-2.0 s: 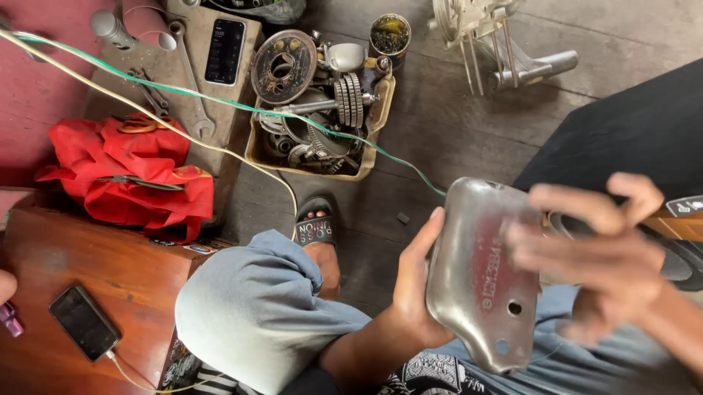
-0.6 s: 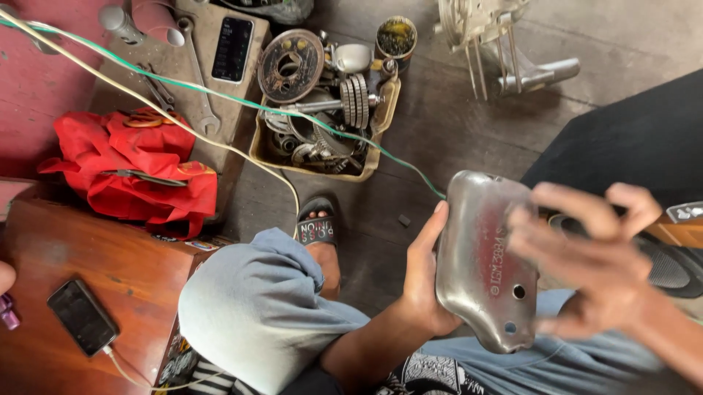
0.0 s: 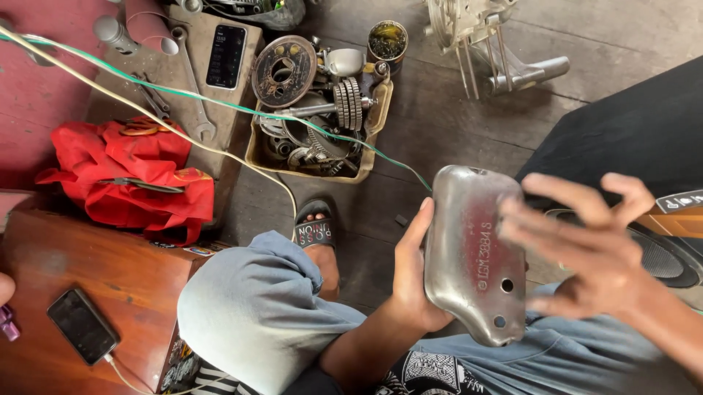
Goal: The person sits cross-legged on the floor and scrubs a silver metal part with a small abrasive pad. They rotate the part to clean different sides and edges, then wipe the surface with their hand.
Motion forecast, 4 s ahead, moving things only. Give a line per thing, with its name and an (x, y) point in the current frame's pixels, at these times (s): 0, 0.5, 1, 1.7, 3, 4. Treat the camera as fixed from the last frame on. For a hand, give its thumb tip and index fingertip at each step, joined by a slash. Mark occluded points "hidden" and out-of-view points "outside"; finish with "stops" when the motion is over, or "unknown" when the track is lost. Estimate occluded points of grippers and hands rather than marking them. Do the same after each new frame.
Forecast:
silver metal cover with reddish patch: (477, 252) (479, 245) (468, 196) (401, 184) (496, 241) (487, 258)
small gray abrasive pad: hidden hidden hidden hidden (577, 258) (519, 263)
left hand: (425, 205)/(486, 208) (432, 197)/(498, 199) (421, 161)/(484, 156) (365, 164)/(404, 151) (460, 204)/(493, 206) (449, 212)/(495, 220)
right hand: (516, 300)/(499, 225) (674, 382)/(654, 272) (674, 274)/(696, 184) (496, 199)/(496, 203) (579, 282)/(582, 251) (537, 273)/(529, 258)

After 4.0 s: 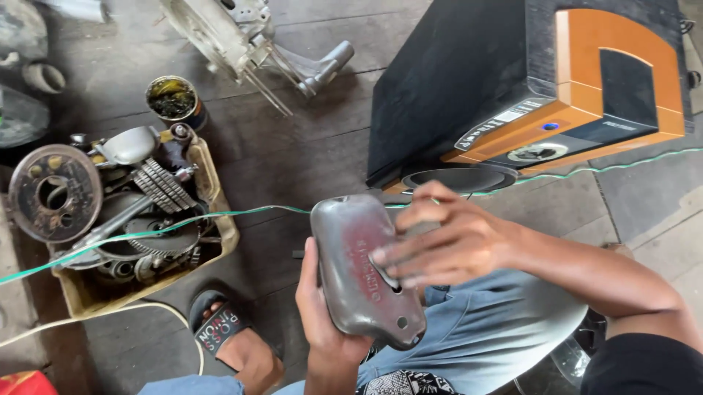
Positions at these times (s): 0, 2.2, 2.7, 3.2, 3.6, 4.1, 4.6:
silver metal cover with reddish patch: (365, 269) (314, 249) (306, 253) (313, 265) (327, 295) (347, 275) (354, 290)
small gray abrasive pad: (384, 269) (320, 232) (312, 236) (315, 245) (315, 265) (345, 296) (340, 319)
left hand: (309, 247)/(354, 228) (247, 235)/(293, 214) (237, 241)/(287, 219) (244, 264)/(295, 227) (259, 284)/(308, 251) (285, 261)/(340, 239) (288, 273)/(347, 246)

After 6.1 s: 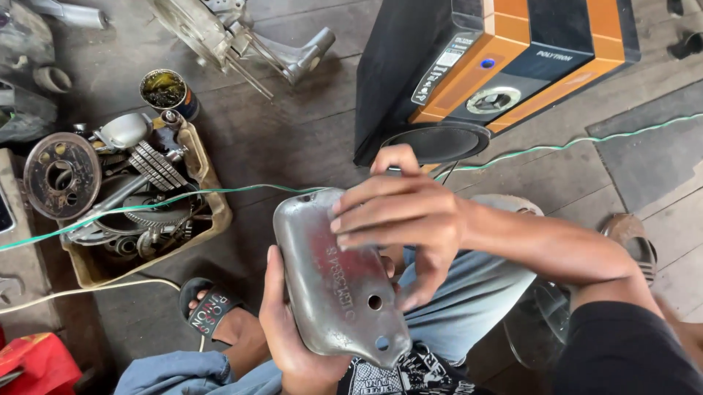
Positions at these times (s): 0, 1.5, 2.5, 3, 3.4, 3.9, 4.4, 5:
silver metal cover with reddish patch: (337, 274) (342, 285) (328, 290) (301, 281) (338, 248) (298, 256) (302, 260) (292, 274)
small gray abrasive pad: (334, 217) (316, 264) (315, 275) (308, 259) (325, 227) (285, 263) (294, 295) (295, 281)
left hand: (272, 256)/(332, 226) (273, 266)/(321, 246) (256, 278)/(302, 254) (229, 274)/(286, 241) (259, 222)/(327, 194) (219, 229)/(292, 215) (251, 241)/(304, 232) (246, 258)/(288, 245)
right hand: (393, 308)/(344, 244) (372, 343)/(330, 290) (362, 341)/(327, 301) (373, 326)/(332, 282) (405, 348)/(336, 261) (323, 303)/(314, 277) (338, 365)/(302, 316) (322, 317)/(297, 296)

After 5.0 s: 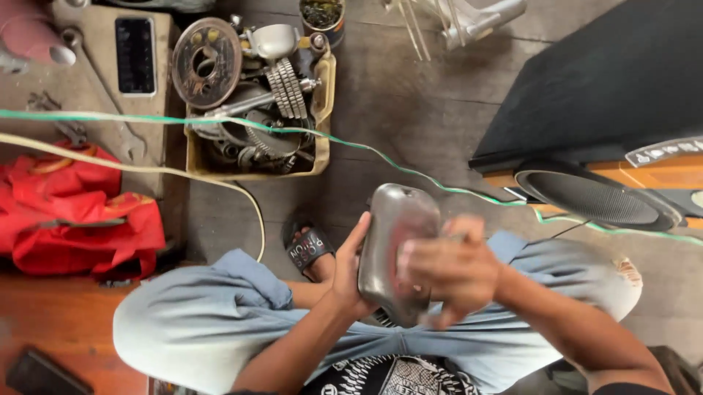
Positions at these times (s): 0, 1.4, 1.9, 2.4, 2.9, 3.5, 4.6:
silver metal cover with reddish patch: (398, 252) (390, 252) (388, 257) (386, 252) (381, 249) (383, 250) (383, 256)
small gray abrasive pad: (403, 263) (406, 227) (390, 232) (383, 256) (379, 248) (381, 247) (381, 254)
left hand: (363, 218)/(404, 223) (352, 207)/(400, 222) (357, 222)/(401, 224) (350, 219)/(395, 224) (346, 213)/(408, 218) (348, 213)/(408, 220) (348, 205)/(402, 233)
right hand: (414, 310)/(401, 279) (415, 291)/(402, 241) (395, 277)/(388, 245) (391, 287)/(384, 276) outside outside outside/(252, 390)

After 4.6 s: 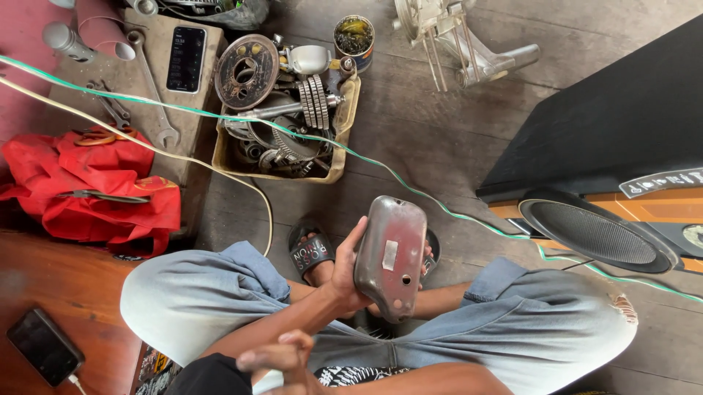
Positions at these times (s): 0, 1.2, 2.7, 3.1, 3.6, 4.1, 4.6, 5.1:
silver metal cover with reddish patch: (391, 257) (399, 232) (392, 263) stops
small gray abrasive pad: (390, 255) (398, 233) (401, 249) (412, 240) (398, 265) (392, 268) (412, 240) (388, 270)
left hand: (366, 205)/(411, 239) (366, 193)/(412, 203) (366, 224)/(406, 234) (367, 223)/(413, 235) (368, 227)/(406, 239) stops
right hand: (264, 387)/(253, 358) (431, 280)/(423, 233) (413, 303)/(401, 257) (420, 301)/(411, 250) (417, 318)/(397, 278) (412, 326)/(394, 288) (414, 291)/(410, 252) (407, 319)/(389, 285)

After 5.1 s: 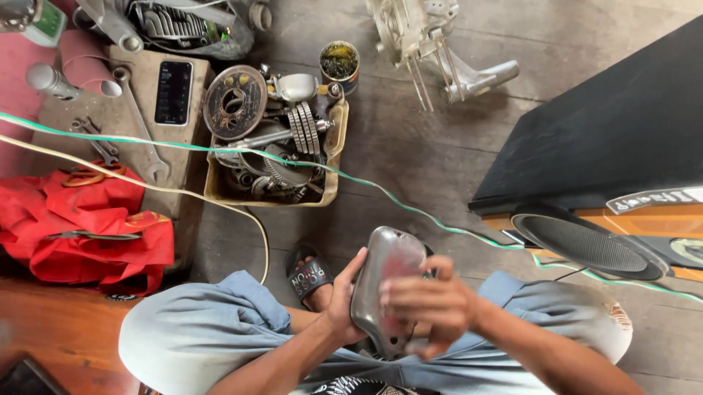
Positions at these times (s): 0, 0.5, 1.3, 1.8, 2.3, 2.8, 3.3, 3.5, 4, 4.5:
silver metal cover with reddish patch: (389, 291) (387, 284) (383, 285) (382, 282) (379, 283) (380, 288) (373, 289) (376, 283) (381, 279) (380, 278)
small gray abrasive pad: (386, 296) (391, 280) (399, 255) (385, 270) (374, 296) (374, 309) (372, 301) (387, 268) (396, 250) (394, 256)
left hand: (360, 254)/(397, 262) (359, 250)/(397, 258) (356, 249)/(393, 255) (355, 247)/(389, 255) (352, 248)/(393, 258) (351, 253)/(396, 267) (345, 254)/(388, 263) (344, 250)/(382, 257) (354, 232)/(386, 255) (352, 237)/(385, 256)
right hand: (408, 346)/(388, 312) (407, 346)/(388, 309) (415, 302)/(402, 273) (398, 314)/(389, 287) (392, 343)/(380, 314) (395, 366)/(383, 331) (389, 355)/(373, 320) (396, 324)/(388, 280) (405, 310)/(394, 265) (400, 315)/(392, 265)

